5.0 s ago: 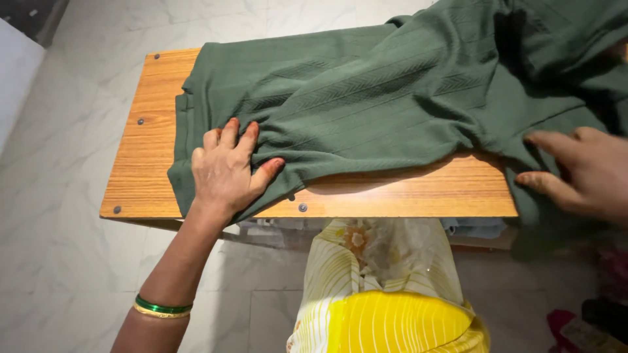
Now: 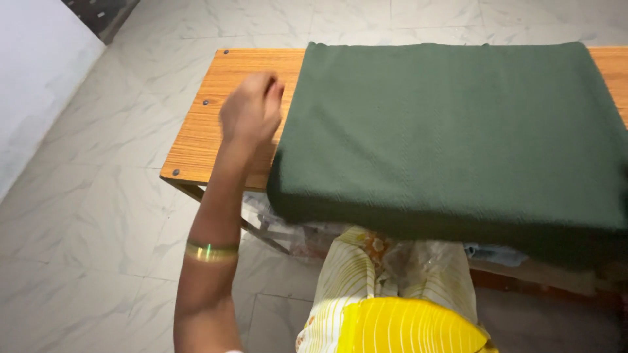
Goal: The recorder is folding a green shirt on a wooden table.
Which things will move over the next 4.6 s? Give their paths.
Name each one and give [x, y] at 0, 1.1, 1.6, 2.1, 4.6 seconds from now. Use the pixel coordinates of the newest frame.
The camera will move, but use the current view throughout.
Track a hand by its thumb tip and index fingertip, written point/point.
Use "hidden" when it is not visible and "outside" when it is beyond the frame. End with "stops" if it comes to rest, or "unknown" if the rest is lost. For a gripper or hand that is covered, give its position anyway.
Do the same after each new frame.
green shirt: [446, 142] [446, 157] [426, 160] [402, 163] [401, 182]
left hand: [278, 87]/[274, 87] [312, 49]/[299, 43] [290, 149]/[268, 146] [278, 218]/[259, 199] [319, 224]/[306, 204]

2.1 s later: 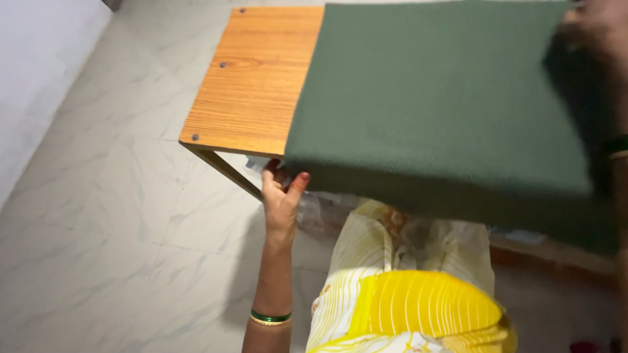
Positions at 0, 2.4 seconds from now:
green shirt: [446, 113] [439, 137]
left hand: [305, 174]/[284, 155] [348, 182]/[333, 161]
right hand: [550, 18]/[548, 10] [444, 60]/[444, 56]

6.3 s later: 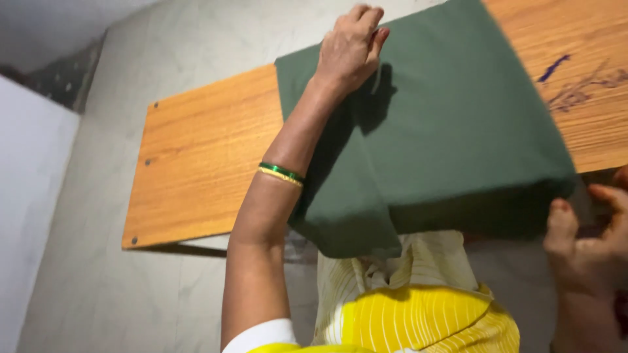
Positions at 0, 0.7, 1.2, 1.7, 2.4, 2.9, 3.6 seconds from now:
green shirt: [432, 137] [436, 160] [446, 156] [470, 159] [417, 148] [414, 141] [404, 136]
left hand: [386, 29]/[380, 16] [488, 20]/[502, 18] outside outside [365, 24]/[363, 3] [385, 23]/[373, 27] [366, 29]/[364, 10]
right hand: [563, 210]/[586, 201] [558, 272]/[548, 248] [562, 273]/[561, 259] [616, 279]/outside [437, 285]/[443, 268] [498, 211]/[514, 203] [507, 96]/[511, 94]

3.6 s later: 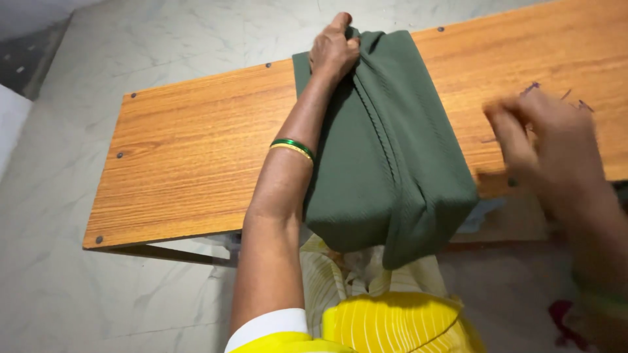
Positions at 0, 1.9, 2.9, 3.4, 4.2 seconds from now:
green shirt: [388, 147] [402, 156] [408, 176] [410, 162] [403, 161]
left hand: [352, 39]/[350, 20] [311, 248]/[313, 247] [350, 277]/[347, 257] [350, 251]/[323, 242] [308, 200]/[289, 204]
right hand: [491, 112]/[495, 110] [540, 201]/[536, 195] [469, 272]/[464, 250] [455, 259]/[461, 236] [453, 255]/[458, 245]

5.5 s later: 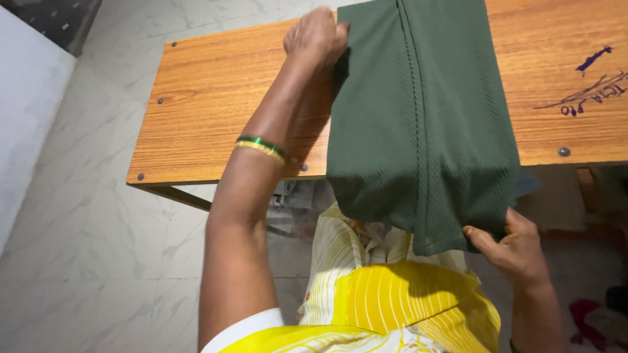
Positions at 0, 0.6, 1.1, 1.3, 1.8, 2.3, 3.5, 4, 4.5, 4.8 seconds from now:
green shirt: [420, 113] [425, 111] [428, 124] [433, 127] [437, 137] [439, 139] [427, 132] [415, 139] [386, 143] [398, 132]
left hand: [338, 31]/[329, 41] [322, 6]/[323, 7] [367, 29]/[357, 26] [392, 274]/[382, 269] [419, 257]/[422, 238] [380, 246]/[392, 249] [427, 249]/[410, 218] [416, 262]/[409, 245] [377, 264]/[386, 231] [392, 268]/[393, 232]
right hand: [469, 231]/[472, 219] [476, 231]/[479, 221] [494, 240]/[484, 207] [490, 246]/[486, 211] [500, 256]/[485, 205] [505, 265]/[488, 212] [465, 253]/[469, 239] [467, 187]/[453, 176] [388, 108]/[357, 86] [399, 14]/[390, 1]

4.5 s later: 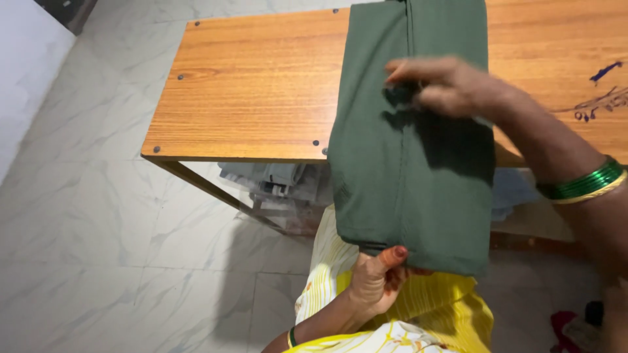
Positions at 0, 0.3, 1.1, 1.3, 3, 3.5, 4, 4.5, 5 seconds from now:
green shirt: [414, 132] [418, 127] [425, 132] [424, 134] [425, 130] [430, 127] [426, 133] [433, 132] [436, 130]
left hand: [401, 248]/[407, 220] [412, 255]/[409, 223] [404, 260]/[392, 217] [409, 259]/[389, 216] [404, 244]/[420, 216] [398, 254]/[412, 237] [344, 192]/[327, 171] [368, 196]/[372, 148] [350, 170]/[347, 159]
right hand: [418, 98]/[389, 75] [435, 10]/outside outside [368, 10]/outside unknown

